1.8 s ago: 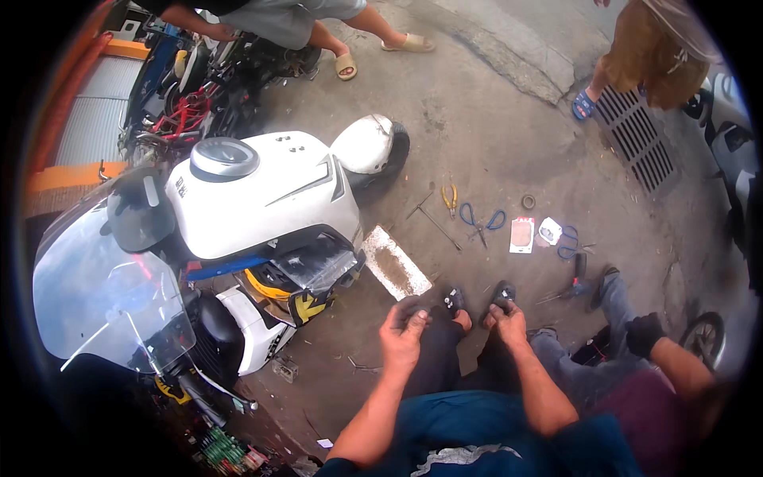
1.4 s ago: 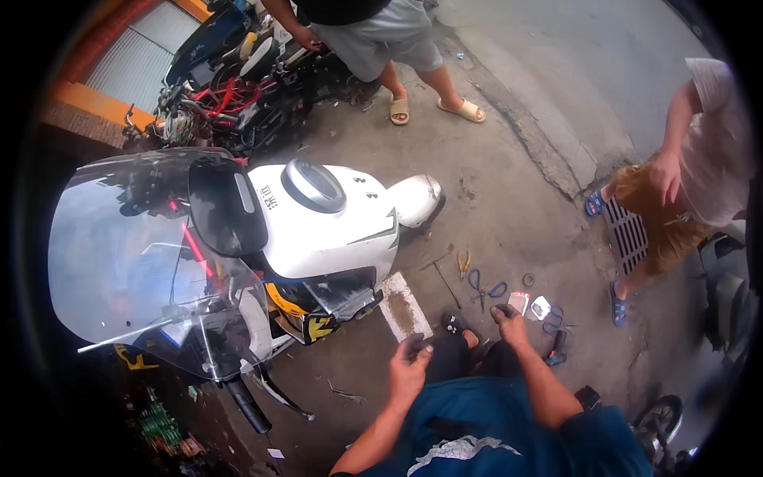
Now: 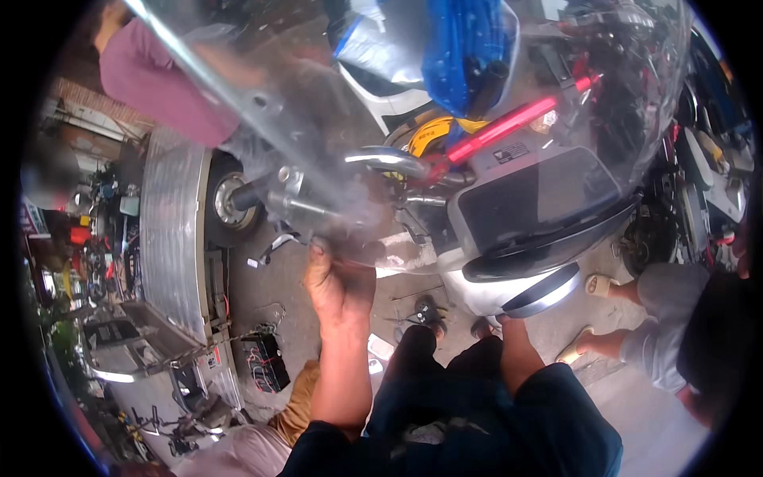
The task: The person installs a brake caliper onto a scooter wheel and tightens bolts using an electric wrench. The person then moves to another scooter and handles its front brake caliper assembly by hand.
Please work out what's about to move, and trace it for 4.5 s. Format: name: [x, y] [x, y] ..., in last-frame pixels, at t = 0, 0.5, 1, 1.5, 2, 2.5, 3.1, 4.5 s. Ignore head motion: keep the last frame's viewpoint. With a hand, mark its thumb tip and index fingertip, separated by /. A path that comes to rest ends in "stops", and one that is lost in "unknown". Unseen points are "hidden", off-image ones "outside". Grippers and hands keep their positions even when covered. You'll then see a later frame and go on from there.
white scooter with windshield: [489, 197] [495, 197] [493, 198] [493, 190] [477, 193] [495, 182] [507, 195] [527, 212]
left hand: [312, 254]/[325, 230] [273, 208]/[298, 191] [266, 189]/[294, 169] [275, 184]/[298, 161] [275, 179]/[297, 165] [278, 182]/[299, 164] [293, 192]/[317, 171] [511, 363]/[505, 360]
right hand: [536, 287]/[519, 272] [532, 277]/[514, 266] [528, 270]/[510, 259] [528, 270]/[509, 258] unknown

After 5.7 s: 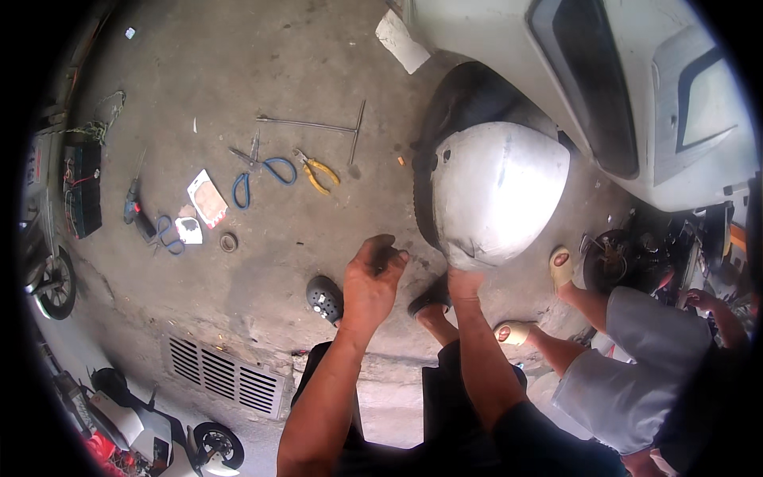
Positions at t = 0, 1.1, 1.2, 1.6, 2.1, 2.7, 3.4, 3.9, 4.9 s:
scooter front wheel with black tire: [465, 155] [473, 154] [470, 148] [465, 142] [462, 140] [434, 134] [402, 129] [382, 118] [473, 156]
left hand: [405, 253]/[396, 239] [441, 194]/[433, 174] [437, 187]/[431, 171] [437, 176]/[432, 176] [433, 172]/[428, 175] [417, 168]/[414, 163] [366, 125]/[368, 119] [345, 129]/[347, 122] [461, 288]/[467, 243]
right hand: [447, 244]/[457, 234] [513, 226]/[538, 217] [506, 222]/[535, 213] [448, 233]/[475, 220] [497, 241]/[539, 219] [462, 231]/[498, 212] [395, 269]/[416, 226] [503, 172]/[501, 160] [520, 389]/[516, 380]

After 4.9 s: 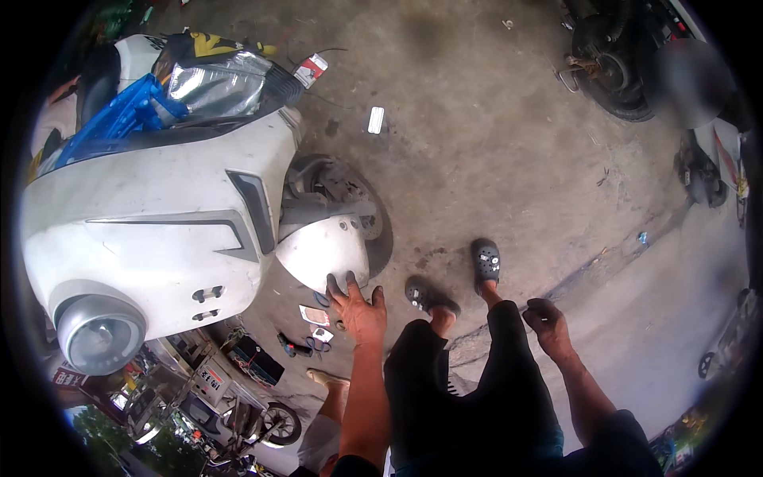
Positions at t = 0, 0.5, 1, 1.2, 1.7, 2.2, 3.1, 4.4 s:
left hand: [378, 291]/[351, 274] [400, 318]/[387, 306] [529, 314]/[519, 301] [575, 294]/[565, 281] [536, 260]/[524, 250] [503, 212]/[494, 206] [410, 105]/[408, 101] [438, 183]/[433, 181]
right hand: [528, 316]/[530, 306] [576, 287]/[576, 280] [548, 254]/[548, 243] [585, 231]/[583, 224] [566, 194]/[564, 188] [463, 128]/[465, 123] [382, 73]/[379, 67] [408, 85]/[403, 79]

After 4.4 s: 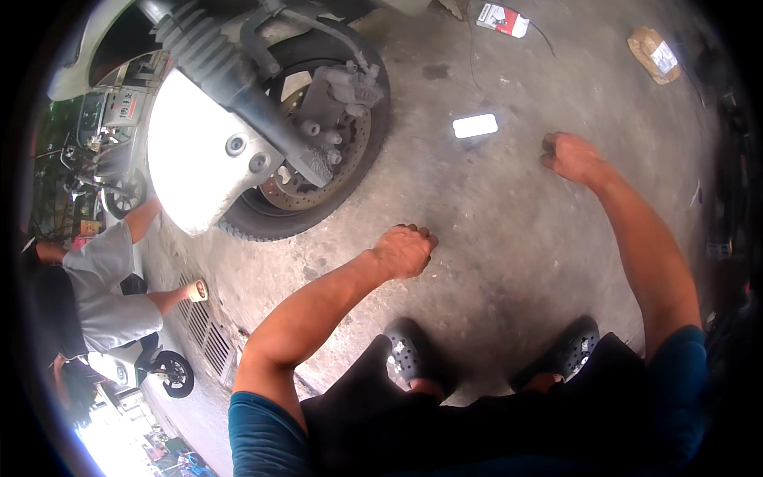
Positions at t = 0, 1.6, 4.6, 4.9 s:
left hand: [424, 258]/[425, 248] [435, 251]/[442, 244] [428, 246]/[429, 245] [410, 249]/[417, 243]
right hand: [549, 160]/[552, 149] [564, 169]/[566, 153] [390, 110]/[396, 114] [337, 152]/[341, 164]

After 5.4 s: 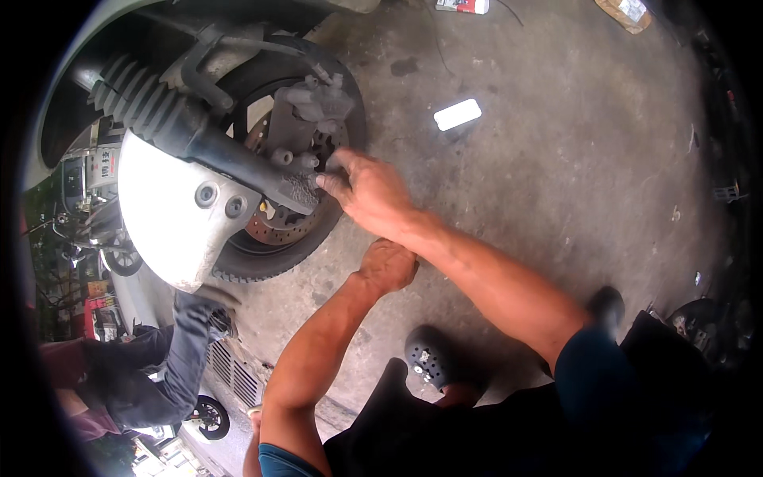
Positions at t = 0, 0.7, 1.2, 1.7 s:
left hand: [411, 259]/[416, 245] [408, 261]/[418, 242] [403, 255]/[396, 227] [408, 273]/[389, 229]
right hand: [322, 177]/[334, 175] [318, 168]/[322, 162] [476, 182]/[480, 168] [455, 173]/[453, 168]

